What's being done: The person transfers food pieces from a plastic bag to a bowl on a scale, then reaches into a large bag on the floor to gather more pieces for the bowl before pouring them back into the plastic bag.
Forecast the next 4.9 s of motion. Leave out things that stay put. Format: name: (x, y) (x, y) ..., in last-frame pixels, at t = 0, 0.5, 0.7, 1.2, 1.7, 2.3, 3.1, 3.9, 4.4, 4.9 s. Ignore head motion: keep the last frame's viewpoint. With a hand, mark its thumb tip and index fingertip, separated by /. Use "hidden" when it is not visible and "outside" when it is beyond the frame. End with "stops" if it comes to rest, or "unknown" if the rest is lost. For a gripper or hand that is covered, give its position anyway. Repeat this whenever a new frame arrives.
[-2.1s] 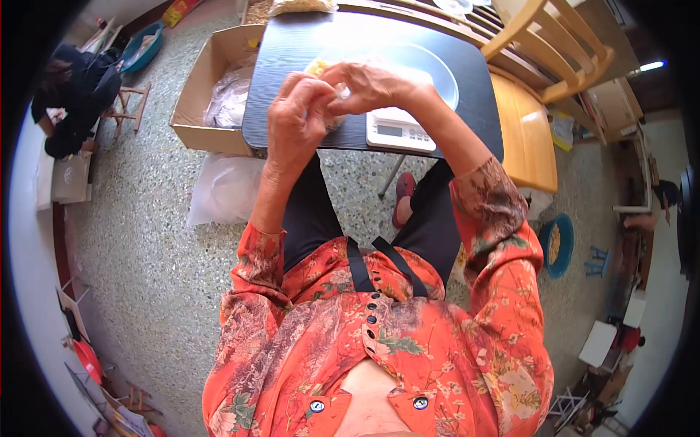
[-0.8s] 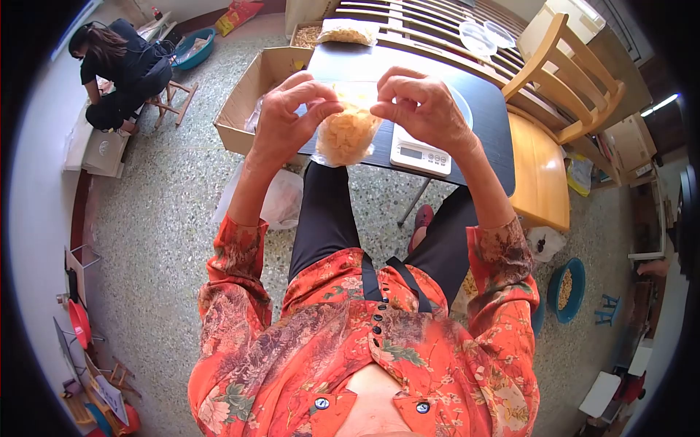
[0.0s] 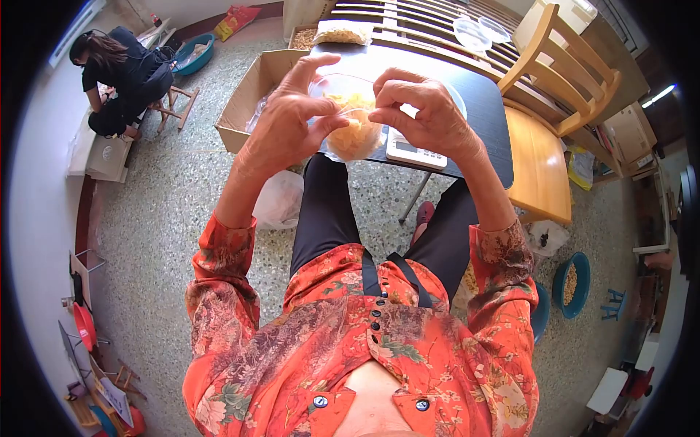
clear zip bag filled with yellow food pieces: (353, 125) (367, 139) (373, 146) (367, 163) (370, 157) (410, 9) (400, 18) (394, 37) (401, 39) (402, 41)
left hand: (348, 119)/(340, 111) (355, 115)/(354, 105) (361, 124)/(354, 112) (365, 133)/(346, 130) (359, 125)/(343, 126) outside (377, 10)/(375, 7) (376, 31)/(366, 25) (398, 30)/(392, 18) (404, 41)/(392, 26)
right hand: (370, 119)/(387, 111) (381, 117)/(377, 80) (375, 108)/(370, 107) (360, 124)/(358, 114) (360, 171)/(357, 124) (467, 32)/(417, 24) (421, 19)/(419, 24) (410, 32)/(415, 40) stops

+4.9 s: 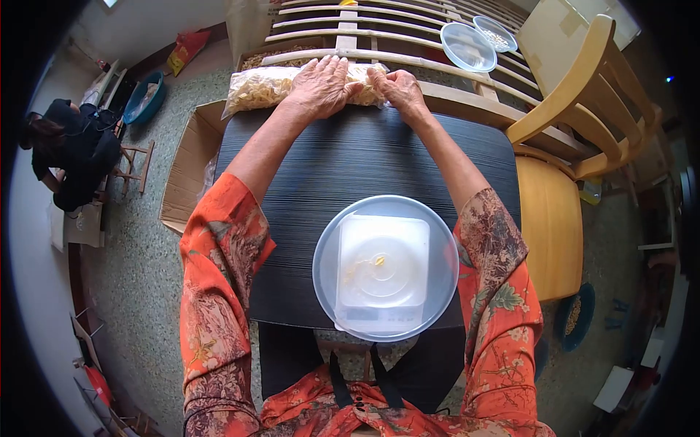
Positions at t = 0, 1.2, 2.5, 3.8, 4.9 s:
clear zip bag filled with yellow food pieces: (359, 86) (373, 88) (351, 99) stops
left hand: (362, 85)/(342, 58) (361, 84)/(372, 31) (360, 371)/(360, 363) (364, 378)/(366, 373) (361, 372)/(362, 365)
right hand: (365, 71)/(381, 84) (551, 163)/(534, 170) (463, 357)/(485, 344) (475, 352)/(488, 344) (508, 361)/(514, 358)

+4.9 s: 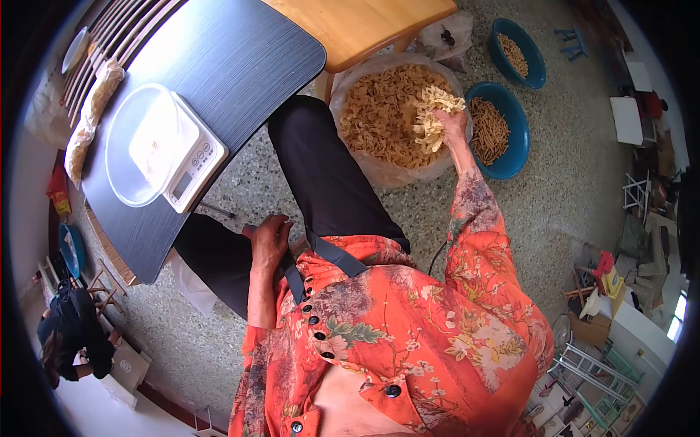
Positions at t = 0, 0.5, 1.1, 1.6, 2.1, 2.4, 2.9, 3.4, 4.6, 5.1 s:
large handful of yellow food strips: (436, 116) (458, 97) outside (130, 94) (149, 111) (156, 118) (160, 126) stops
left hand: (289, 223)/(285, 217) (289, 212)/(284, 204) (175, 169)/(131, 166) (188, 132)/(91, 151) (192, 147)/(105, 136) (188, 149)/(101, 127) (187, 150)/(123, 119) (148, 149)/(111, 127) (149, 114)/(130, 96) (147, 279)/(159, 276)
right hand: (433, 110)/(438, 104) (459, 87)/(462, 79) outside (110, 102)/(108, 90) (134, 117)/(129, 99) (141, 139)/(134, 114) (154, 140)/(115, 111) (146, 110)/(137, 110) (155, 113)/(158, 98) (279, 187)/(307, 170)

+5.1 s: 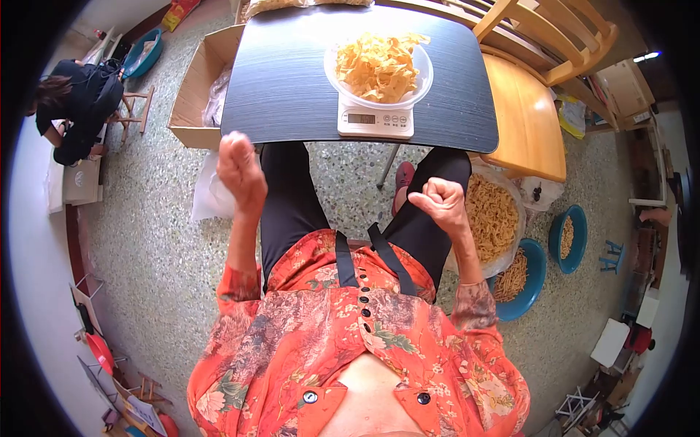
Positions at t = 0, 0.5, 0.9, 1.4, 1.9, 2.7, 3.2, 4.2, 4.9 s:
empty clear zip bag: hidden hidden hidden hidden hidden hidden hidden (211, 193) (276, 192)
left hand: (236, 140)/(246, 150) (227, 211)/(235, 211) (253, 211)/(255, 212) (278, 213)/(280, 217) (255, 198)/(256, 197) (243, 194)/(242, 197) (246, 200)/(241, 193) (200, 194)/(201, 194) (305, 203)/(300, 204)
right hand: (410, 196)/(440, 204) (467, 202)/(463, 209) (464, 192)/(462, 201) (459, 194)/(462, 203) (472, 197)/(473, 208) (466, 188)/(471, 201) (465, 189)/(469, 200) (452, 180)/(456, 191) (301, 229)/(315, 211)

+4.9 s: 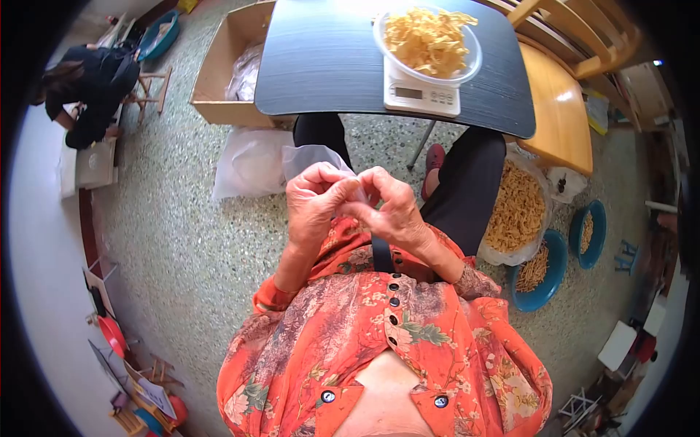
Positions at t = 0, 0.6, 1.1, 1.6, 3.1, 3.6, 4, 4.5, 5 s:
empty clear zip bag: (317, 167) (401, 193) (430, 195) (421, 175) (412, 174) (401, 175) (388, 169) (384, 167) (385, 174)
small pinch of yellow food strips: hidden hidden hidden hidden (534, 220) (573, 143) (452, 17) hidden hidden
left hand: (351, 180)/(344, 182) (399, 196)/(404, 183) (416, 232)/(417, 228) (409, 190)/(419, 187) (405, 202)/(414, 199) (397, 207)/(404, 203) (389, 204)/(393, 199) (387, 201)/(391, 195) (395, 203)/(398, 195)
right hand: (343, 209)/(359, 190) (411, 175)/(416, 182) (446, 181)/(449, 188) (515, 205)/(514, 208) (530, 220)/(528, 221) (573, 144)/(566, 136) (456, 20)/(464, 18) (448, 21)/(469, 4) (401, 216)/(395, 185)

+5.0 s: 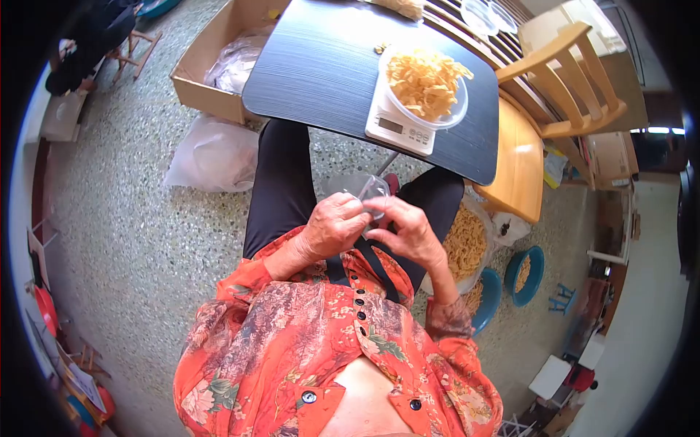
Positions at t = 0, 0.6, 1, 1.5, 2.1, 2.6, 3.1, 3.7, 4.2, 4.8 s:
empty clear zip bag: (361, 193) (350, 214) (357, 216) (363, 217) (364, 219) (374, 222) (389, 210) (408, 194) (396, 195) (364, 223)
small curly yellow food piece: (381, 48) (381, 48) (381, 48) (372, 43) (361, 38) (452, 58) hidden hidden hidden hidden
left hand: (364, 223)/(370, 216) (334, 117)/(336, 111) (383, 52)/(405, 48) (370, 48)/(369, 52) (359, 42)/(363, 36) (450, 60)/(456, 55) (508, 248)/(517, 243) (390, 222)/(405, 212) (372, 221)/(376, 217) (358, 208)/(366, 203)
right hand: (369, 235)/(369, 205) (371, 223)/(368, 217) (363, 235)/(360, 226) (371, 232)/(370, 225) (372, 232)/(373, 228) (386, 233)/(384, 228) (357, 241)/(358, 228) (391, 219)/(397, 216) (396, 220)/(401, 215) (384, 226)/(397, 218)

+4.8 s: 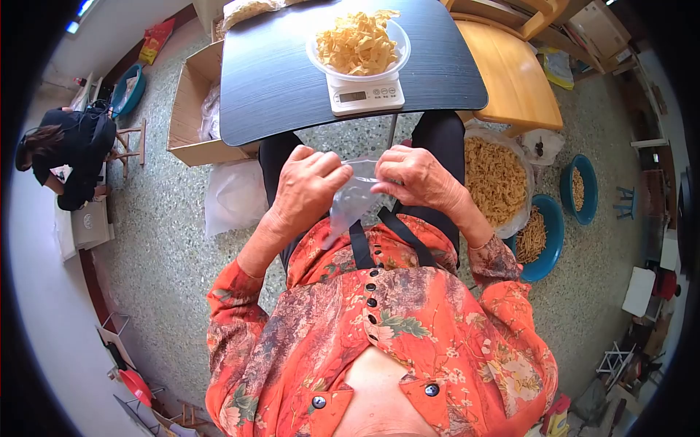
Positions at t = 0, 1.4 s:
empty clear zip bag: (354, 194) (261, 89)
left hand: (341, 183)/(345, 176) (239, 100)/(242, 93)
right hand: (377, 190)/(385, 177) (382, 37)/(382, 23)

